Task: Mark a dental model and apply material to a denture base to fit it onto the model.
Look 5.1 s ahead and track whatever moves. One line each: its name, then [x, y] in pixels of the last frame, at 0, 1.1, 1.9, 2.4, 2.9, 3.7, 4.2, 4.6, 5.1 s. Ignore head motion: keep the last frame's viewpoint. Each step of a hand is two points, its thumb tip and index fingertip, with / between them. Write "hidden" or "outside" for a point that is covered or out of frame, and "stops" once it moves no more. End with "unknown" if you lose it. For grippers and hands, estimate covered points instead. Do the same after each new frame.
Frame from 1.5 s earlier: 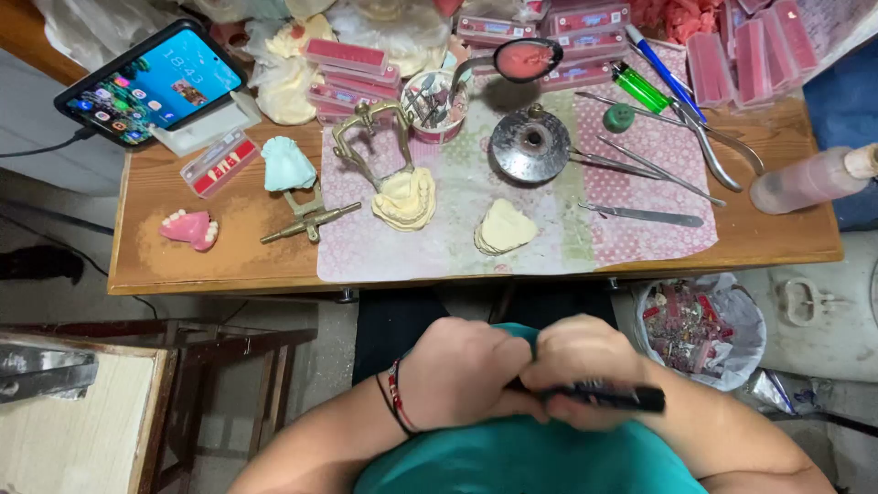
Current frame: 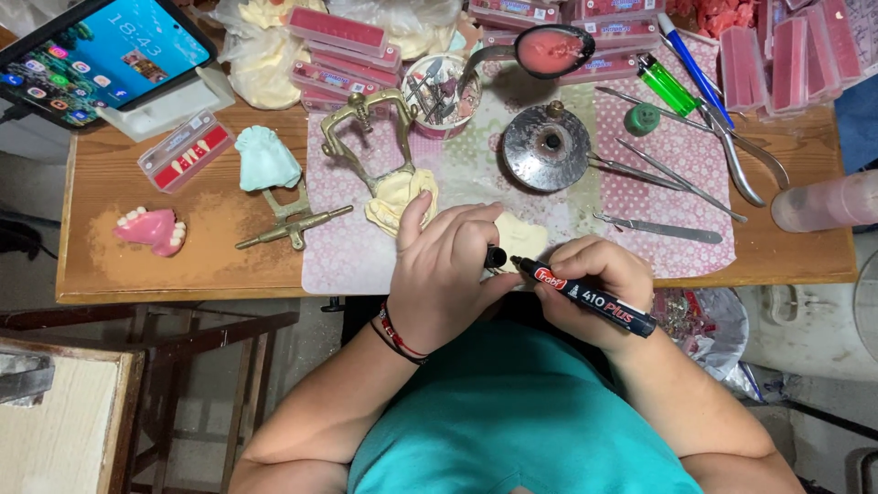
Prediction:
black marker pen: [586, 295] [591, 294] [591, 290] [594, 289] [598, 286] [600, 282] [599, 281] [630, 260] [611, 337]
black marker cap: [494, 257] [493, 258] [493, 258] [495, 257] [494, 257] [494, 258] [493, 258] [494, 254] [512, 294]
left hand: [530, 277]/[489, 246] [535, 277]/[488, 247] [536, 278]/[488, 247] [534, 277]/[488, 249] [533, 278]/[487, 248] [535, 279]/[487, 249] [534, 281]/[487, 249] [534, 279]/[487, 247] [543, 306]/[500, 277]
right hand: [525, 287]/[550, 275] [531, 283]/[556, 275] [536, 278]/[561, 270] [541, 274]/[566, 267] [545, 268]/[571, 262] [548, 264]/[576, 259] [550, 262]/[576, 258] [584, 251]/[616, 243] [604, 356]/[627, 327]

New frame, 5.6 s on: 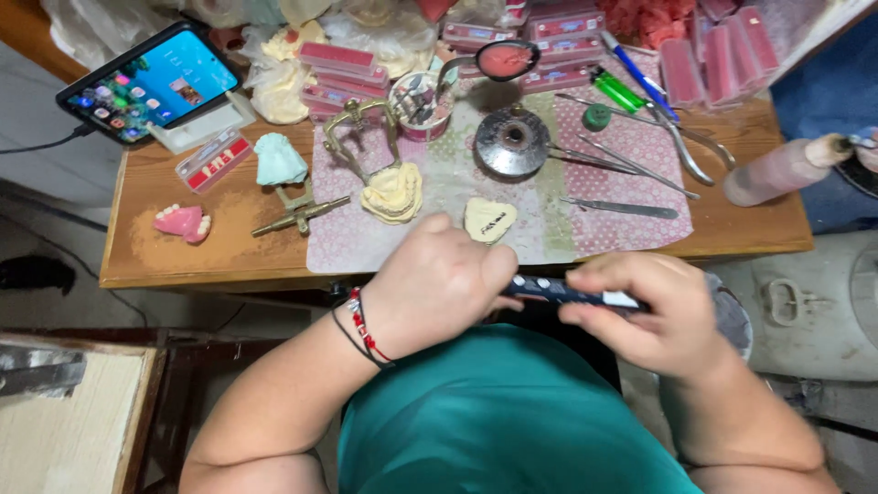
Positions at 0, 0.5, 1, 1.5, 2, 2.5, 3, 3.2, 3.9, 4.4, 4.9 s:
black marker pen: [573, 292] outside hidden hidden hidden hidden hidden hidden hidden hidden hidden
small cream plaster dental model: [490, 220] [490, 220] [490, 220] [490, 220] [495, 222] [495, 229] [341, 96] outside [327, 4] hidden hidden
left hand: [529, 305]/[488, 274] [517, 261]/[504, 209] [503, 256]/[468, 226] [469, 276]/[446, 247] [495, 260]/[498, 173] [490, 244]/[464, 198] [315, 85]/[294, 90] outside [303, 2]/outside [332, 172]/[315, 149] [412, 207]/[371, 163]
right hand: [567, 318]/[576, 283] outside unknown

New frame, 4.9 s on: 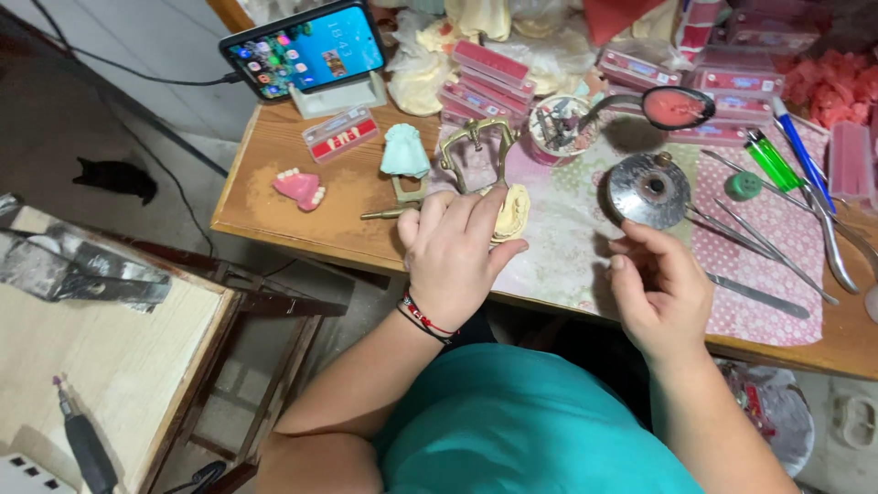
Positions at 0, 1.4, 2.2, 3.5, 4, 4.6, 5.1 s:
light blue dental model on brass articulator arm: [405, 163] [431, 227] [545, 307] [551, 295] [551, 302] [567, 335] [577, 343]
left hand: [528, 240]/[503, 188] [455, 248]/[400, 177] [564, 289]/[560, 261] [574, 324]/[563, 253] [577, 331]/[571, 261] [576, 365]/[589, 284] [589, 365]/[599, 295]
right hand: [617, 256]/[626, 227] [476, 286]/[471, 241] [553, 283]/[541, 294] [545, 376]/[598, 281] [564, 414]/[586, 316] [722, 363]/[675, 371] [599, 345]/[625, 304]

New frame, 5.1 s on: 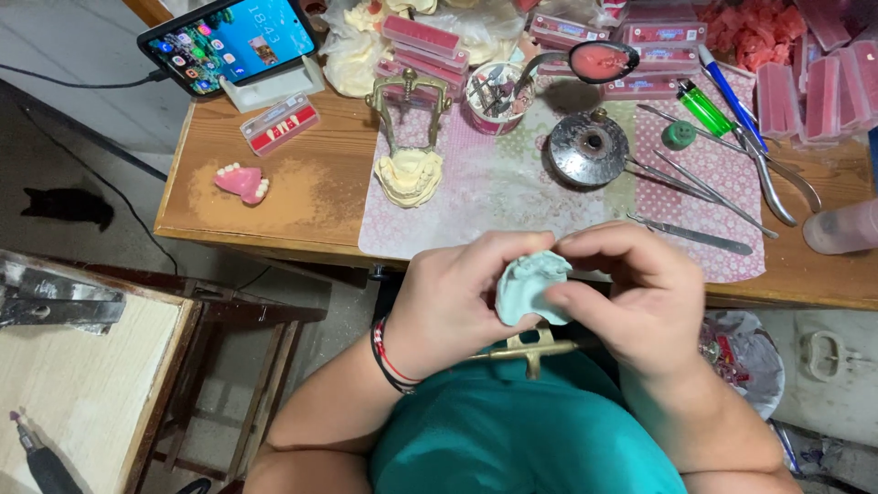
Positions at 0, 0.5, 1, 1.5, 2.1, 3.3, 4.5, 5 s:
light blue dental model on brass articulator arm: [532, 296] [529, 292] [532, 292] [534, 281] [535, 217] [526, 226] [525, 219] [548, 247]
pink wax denture with teeth: [241, 182] [241, 182] [241, 182] [241, 182] [241, 182] [519, 189] [517, 209] [524, 261]
left hand: [543, 314]/[542, 242] [548, 293]/[534, 240] [533, 292]/[539, 241] [497, 291]/[547, 227] [403, 245]/[390, 197] [536, 202]/[529, 160] [527, 211]/[530, 167] [543, 269]/[555, 233]
right hand: [549, 292]/[570, 250] [559, 276]/[557, 249] [612, 228]/[568, 263] [542, 273]/[516, 241] [553, 222]/[545, 192] [534, 267]/[548, 238] [547, 259]/[549, 246] [616, 252]/[612, 241]

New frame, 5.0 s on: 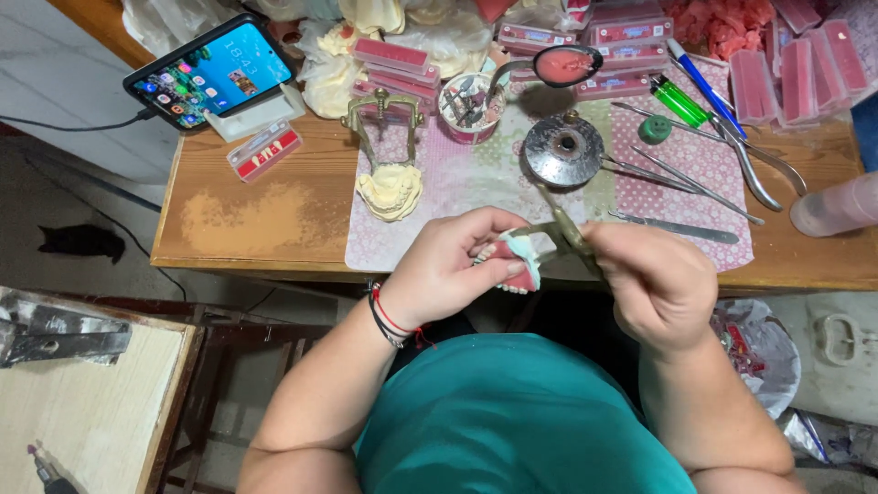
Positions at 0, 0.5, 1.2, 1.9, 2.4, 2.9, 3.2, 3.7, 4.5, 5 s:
light blue dental model on brass articulator arm: [527, 251] [522, 254] [516, 269] [525, 248] [515, 235] [504, 224] [514, 229] [510, 232] [504, 243] [504, 243]
pink wax denture with teeth: [505, 266] [516, 273] [510, 271] [505, 270] [500, 232] [494, 216] [502, 225] [499, 227] [523, 164] [528, 170]
plastic alcohol torch bottle: [837, 207] [837, 207] [837, 207] [837, 207] [837, 207] [837, 207] [837, 207] [837, 207] [868, 210] [587, 242]
left hand: [524, 273]/[534, 236] [517, 265]/[507, 216] [535, 274]/[519, 226] [512, 269]/[511, 220] [500, 231]/[508, 201] [492, 213]/[493, 180] [496, 222]/[489, 194] [487, 254]/[490, 237] [512, 208]/[511, 165] [515, 201]/[515, 172]
right hand: [593, 252]/[588, 241] [541, 297]/[574, 252] [541, 297]/[556, 273] [556, 295]/[610, 226] [563, 240]/[566, 229] [545, 254]/[549, 244] [569, 237]/[572, 232] [565, 239]/[566, 229] [811, 206]/outside [551, 273]/[617, 211]

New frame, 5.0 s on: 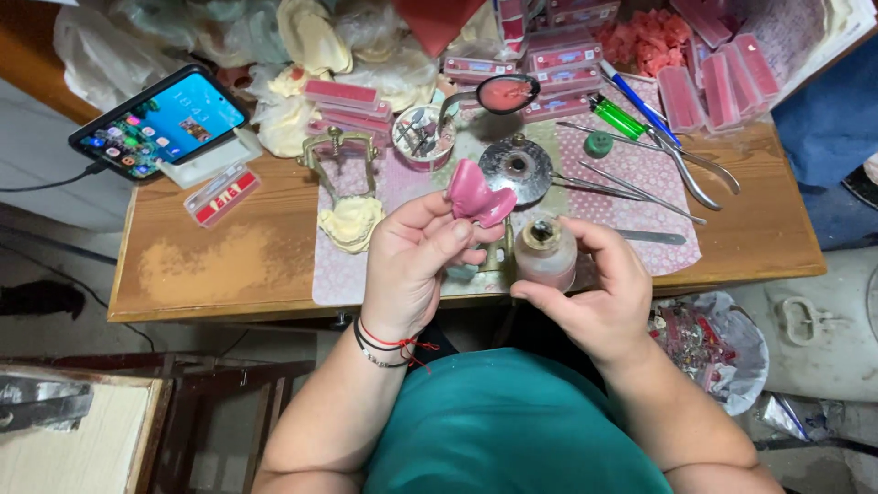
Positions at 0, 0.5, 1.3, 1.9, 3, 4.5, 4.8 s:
pink wax denture with teeth: [479, 195] [484, 195] [493, 206] [475, 195] [482, 200] [460, 217] [472, 211]
plastic alcohol torch bottle: [545, 255] [532, 262] [571, 287] [560, 251] [539, 256] stops
left hand: [470, 225]/[469, 196] [466, 210]/[476, 194] [477, 211]/[475, 207] [453, 204]/[458, 199] [454, 206]/[461, 197] [491, 239]/[457, 185] [497, 253]/[465, 169]
right hand: [514, 289]/[567, 224] [504, 290]/[543, 231] [575, 334]/[560, 249] [552, 281]/[577, 224] [524, 283]/[553, 227] [529, 286]/[562, 222] [526, 284]/[559, 221]

